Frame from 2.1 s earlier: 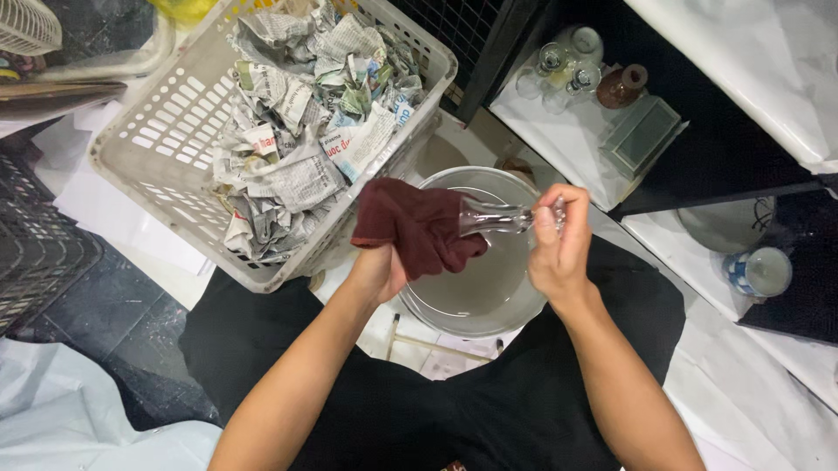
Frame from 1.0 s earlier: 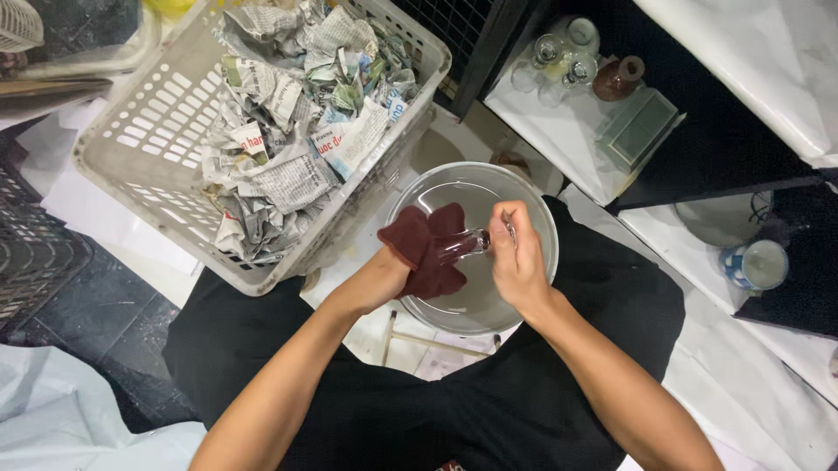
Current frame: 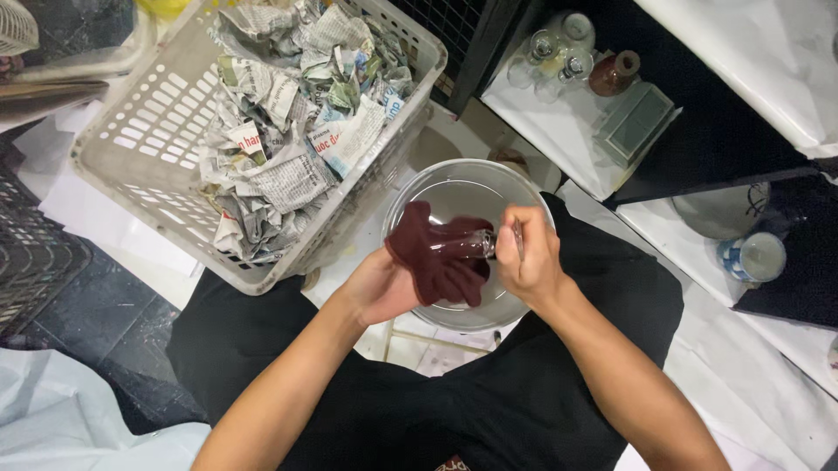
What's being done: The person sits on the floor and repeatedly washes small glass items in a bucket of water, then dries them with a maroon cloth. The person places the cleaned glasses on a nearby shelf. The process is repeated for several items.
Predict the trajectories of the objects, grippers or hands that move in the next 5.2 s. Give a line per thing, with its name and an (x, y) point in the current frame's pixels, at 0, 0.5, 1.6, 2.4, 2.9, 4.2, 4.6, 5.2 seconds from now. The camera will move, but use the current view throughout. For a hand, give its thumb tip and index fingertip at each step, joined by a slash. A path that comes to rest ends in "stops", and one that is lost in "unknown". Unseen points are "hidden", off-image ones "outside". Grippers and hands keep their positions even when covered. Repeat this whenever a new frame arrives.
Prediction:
maroon cloth: (436, 258) (440, 273) (457, 285) (433, 262) (433, 249) (466, 268) (456, 276) (450, 249)
small clear stemmed glass: (466, 245) (468, 267) (483, 267) (476, 251) (476, 246) hidden (471, 244) (435, 265)
left hand: (414, 222)/(469, 225) (415, 243)/(459, 238) (417, 280)/(483, 251) (445, 293)/(456, 266) (467, 289)/(470, 247) (458, 290)/(472, 274) (467, 283)/(472, 283) (447, 240)/(457, 233)
right hand: (507, 224)/(509, 218) (492, 247)/(504, 242) (523, 241)/(511, 245) (517, 204)/(502, 226) (502, 196)/(493, 225) (485, 233)/(483, 235) (486, 204)/(435, 202) (460, 218)/(454, 203)

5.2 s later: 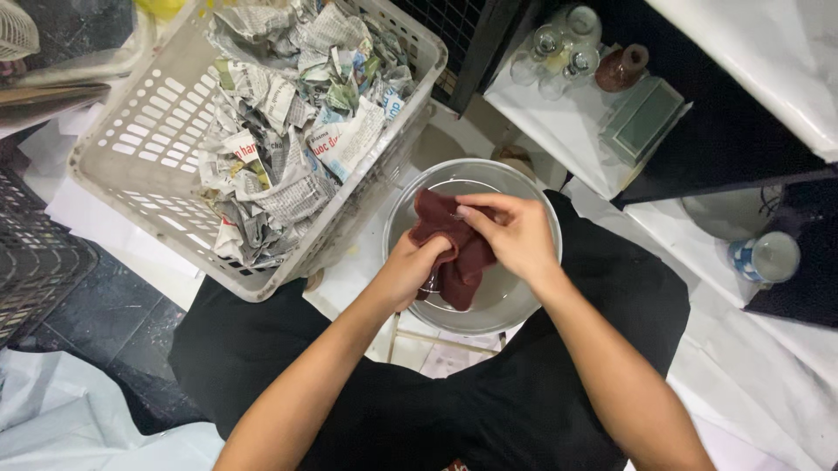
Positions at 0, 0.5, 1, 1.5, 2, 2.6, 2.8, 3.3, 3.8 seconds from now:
maroon cloth: (453, 246) (411, 202) (417, 196) (387, 200) (436, 210) (434, 234) (450, 232) (443, 260) (448, 243)
small clear stemmed glass: (437, 262) (422, 223) (436, 228) (440, 218) (451, 251) (445, 265) (442, 270) (470, 247) (514, 220)
left hand: (450, 237)/(460, 229) (397, 190)/(432, 182) (414, 203)/(414, 180) (405, 197)/(401, 181) (435, 222)/(431, 201) (440, 228)/(435, 200) (442, 230)/(448, 212) (438, 222)/(455, 228) (443, 220)/(448, 203)
right hand: (463, 214)/(457, 199) (420, 257)/(441, 211) (455, 222)/(444, 251) (432, 244)/(452, 219) (422, 258)/(444, 259) (450, 222)/(442, 228) (478, 214)/(486, 187) (463, 240)/(462, 218) (470, 237)/(483, 215)

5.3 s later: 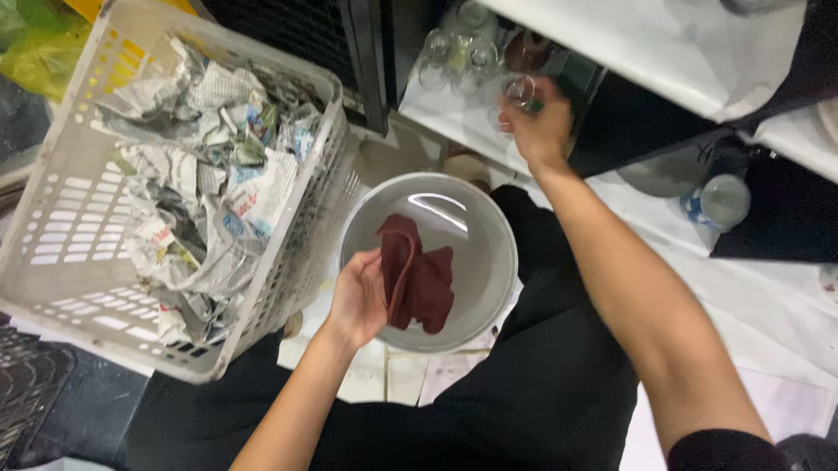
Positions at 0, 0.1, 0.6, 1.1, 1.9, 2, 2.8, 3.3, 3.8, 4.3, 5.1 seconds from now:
maroon cloth: (416, 277) (415, 273) (417, 273) (363, 260) (253, 236) (259, 239) (268, 239) (260, 251) (265, 261) stops
small clear stemmed glass: (517, 101) (522, 85) (516, 62) (532, 62) stops
small clear stemmed glass: hidden hidden hidden hidden hidden hidden (601, 73) (419, 251) (446, 265) (416, 278) (425, 278)
left hand: (376, 248)/(412, 248) (378, 251)/(410, 244) (393, 266)/(410, 233) (296, 255)/(359, 228) (164, 232)/(235, 203) (169, 233)/(240, 204) (233, 240)/(222, 246) (237, 281)/(197, 249) (383, 302)/(385, 279) (419, 284)/(412, 277) (412, 266)/(396, 271)
right hand: (500, 100)/(513, 86) (506, 88)/(520, 74) (504, 89)/(532, 56) (450, 193)/(450, 178) unknown

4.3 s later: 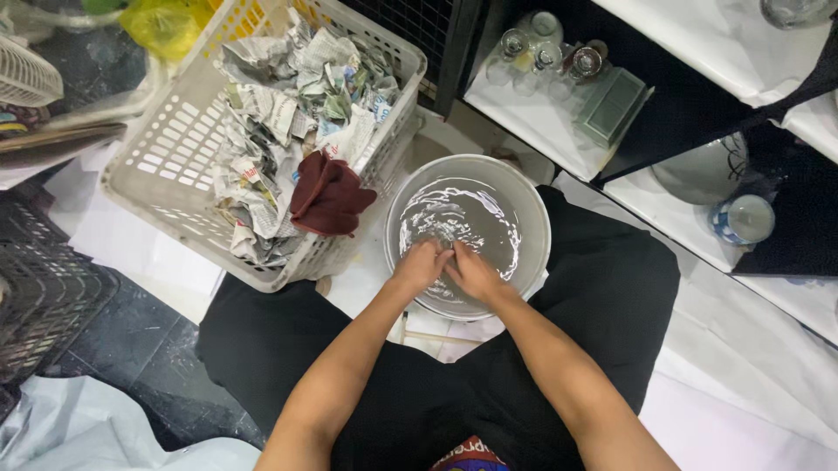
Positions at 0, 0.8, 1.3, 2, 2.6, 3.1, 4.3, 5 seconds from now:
small clear stemmed glass: (448, 251) (452, 259) (463, 263) (465, 264) (469, 266) (469, 268) (462, 267) (461, 263)
left hand: (452, 254)/(444, 250) (442, 246)/(423, 251) (468, 258)/(468, 263) (446, 252)/(448, 259) (474, 284)/(470, 273) (475, 280)/(463, 277) (480, 289)/(466, 275) (462, 267)/(455, 274)
right hand: (449, 269)/(453, 251) (448, 263)/(449, 257) (456, 237)/(465, 234) (464, 250)/(468, 242) (464, 257)/(476, 264) (460, 263)/(480, 235) (456, 261)/(463, 254) (451, 257)/(475, 242)

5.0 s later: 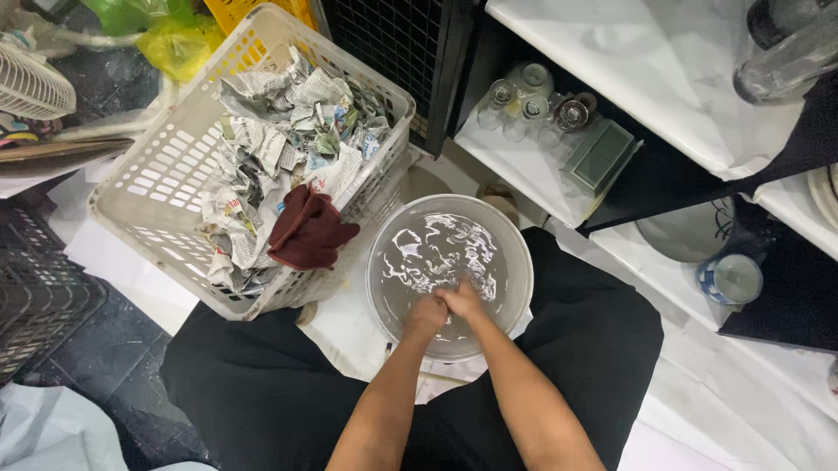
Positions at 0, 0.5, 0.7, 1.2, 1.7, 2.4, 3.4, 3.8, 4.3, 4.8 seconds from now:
maroon cloth: (309, 230) (309, 230) (309, 230) (309, 230) (322, 203) (315, 206) (355, 246) (386, 235) (410, 261) (404, 258)
small clear stemmed glass: (444, 296) (441, 276) (448, 263) (464, 275) (451, 274) (452, 288) (452, 266) (417, 254) stops
left hand: (444, 300)/(437, 307) (441, 283)/(442, 279) (450, 281)/(443, 281) (417, 305)/(422, 300) (338, 231)/(327, 212) (249, 190)/(263, 181) (356, 263)/(365, 226) (371, 240)/(384, 214) (411, 237)/(421, 232) (394, 221)/(402, 212)
right hand: (434, 290)/(460, 276) (430, 277)/(435, 266) (437, 266)/(448, 254) (453, 284)/(465, 278) (448, 277)/(459, 278) (448, 278)/(459, 281) (444, 269)/(452, 275) (424, 258)/(428, 256) (415, 262)/(418, 246) (401, 255)/(400, 240)

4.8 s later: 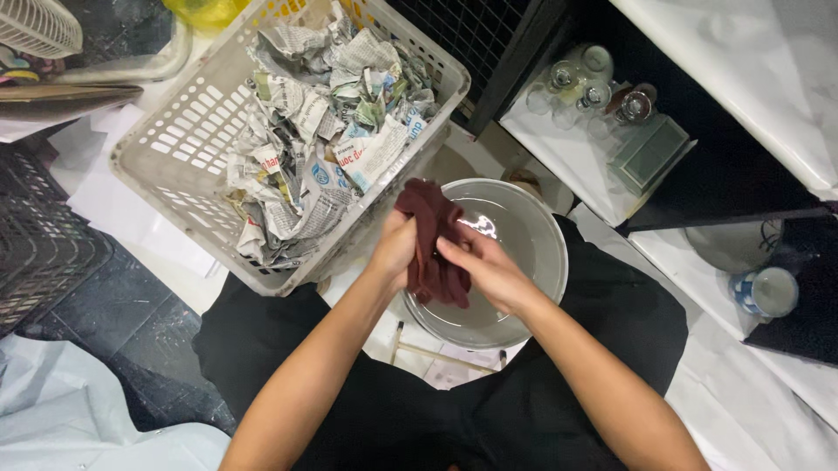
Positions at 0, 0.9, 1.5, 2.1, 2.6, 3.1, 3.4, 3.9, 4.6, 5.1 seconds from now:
maroon cloth: (433, 242) (439, 234) (442, 221) (462, 269) (459, 253) (459, 242) (457, 251) (444, 247) (439, 250) (443, 257)
small clear stemmed glass: (460, 243) (463, 234) hidden hidden hidden (466, 213) (466, 215) (466, 219) (462, 209) hidden
left hand: (433, 204)/(441, 194) (426, 214)/(435, 201) (446, 242)/(423, 191) (469, 283)/(481, 247) (433, 231)/(446, 212) (448, 244)/(457, 226) (464, 269)/(466, 248) (436, 241)/(445, 222) (435, 240)/(452, 224) (459, 273)/(463, 258)
right hand: (444, 244)/(437, 225) (471, 248)/(479, 228) (488, 216)/(473, 210) (474, 232)/(463, 203) (489, 251)/(492, 253) (508, 214)/(490, 200) (481, 220)/(472, 218) (491, 241)/(475, 227) (466, 239)/(465, 222) (469, 243)/(459, 220)

